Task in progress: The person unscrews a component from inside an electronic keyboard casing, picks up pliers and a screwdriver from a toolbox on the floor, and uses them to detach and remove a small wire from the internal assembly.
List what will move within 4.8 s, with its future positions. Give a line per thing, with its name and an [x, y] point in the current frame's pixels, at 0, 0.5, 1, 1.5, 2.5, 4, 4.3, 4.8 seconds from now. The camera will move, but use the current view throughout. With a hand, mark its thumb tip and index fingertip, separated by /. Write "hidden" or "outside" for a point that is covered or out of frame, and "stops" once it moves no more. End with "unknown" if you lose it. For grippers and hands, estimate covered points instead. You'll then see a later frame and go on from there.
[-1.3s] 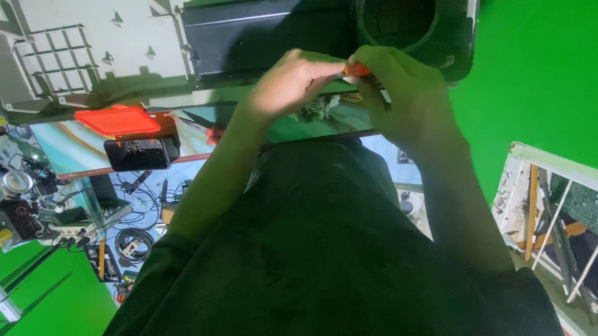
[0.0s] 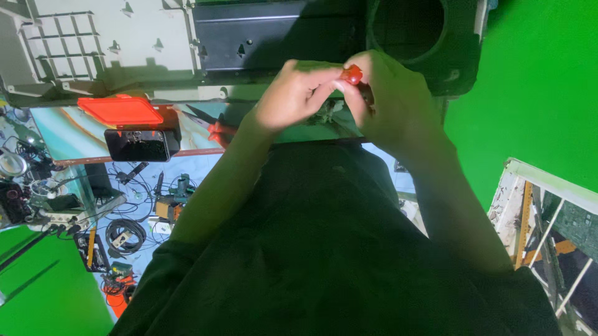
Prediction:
long screwdriver with orange handle: [351, 76] [346, 73] [348, 73] [347, 72] [351, 66] [367, 70] [347, 86] [285, 118]
left hand: [336, 87]/[348, 76] [347, 92]/[345, 64] [347, 85]/[354, 65] [343, 84]/[350, 72] [348, 81]/[358, 52] [333, 83]/[333, 71] [280, 91]/[274, 81] [189, 141]/[196, 115]
right hand: [339, 83]/[345, 74] [342, 81]/[346, 68] [347, 77]/[346, 59] [349, 83]/[343, 58] [341, 71]/[361, 67] [420, 49]/[413, 50] [418, 67]/[403, 72] [354, 98]/[341, 112]

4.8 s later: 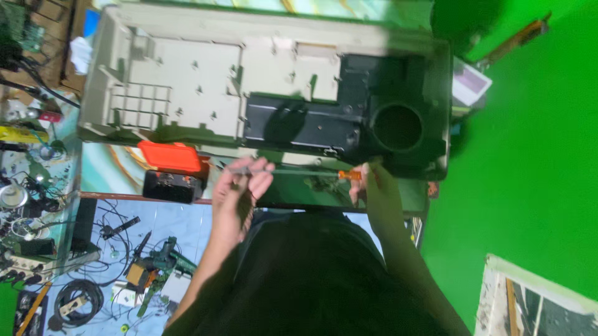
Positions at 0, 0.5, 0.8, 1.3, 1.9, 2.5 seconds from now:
long screwdriver with orange handle: [313, 174] [202, 208] [152, 237] [117, 219] [113, 187] [127, 161]
left hand: [240, 178]/[249, 161] [139, 214]/[160, 204] [102, 241]/[128, 234] [66, 217]/[98, 204] [112, 184]/[130, 182] [123, 172]/[130, 170]
right hand: [364, 167]/[352, 178] [253, 202]/[253, 196] [206, 219]/[209, 231] [179, 214]/[181, 212] [165, 193]/[166, 194] [163, 204]/[170, 200]

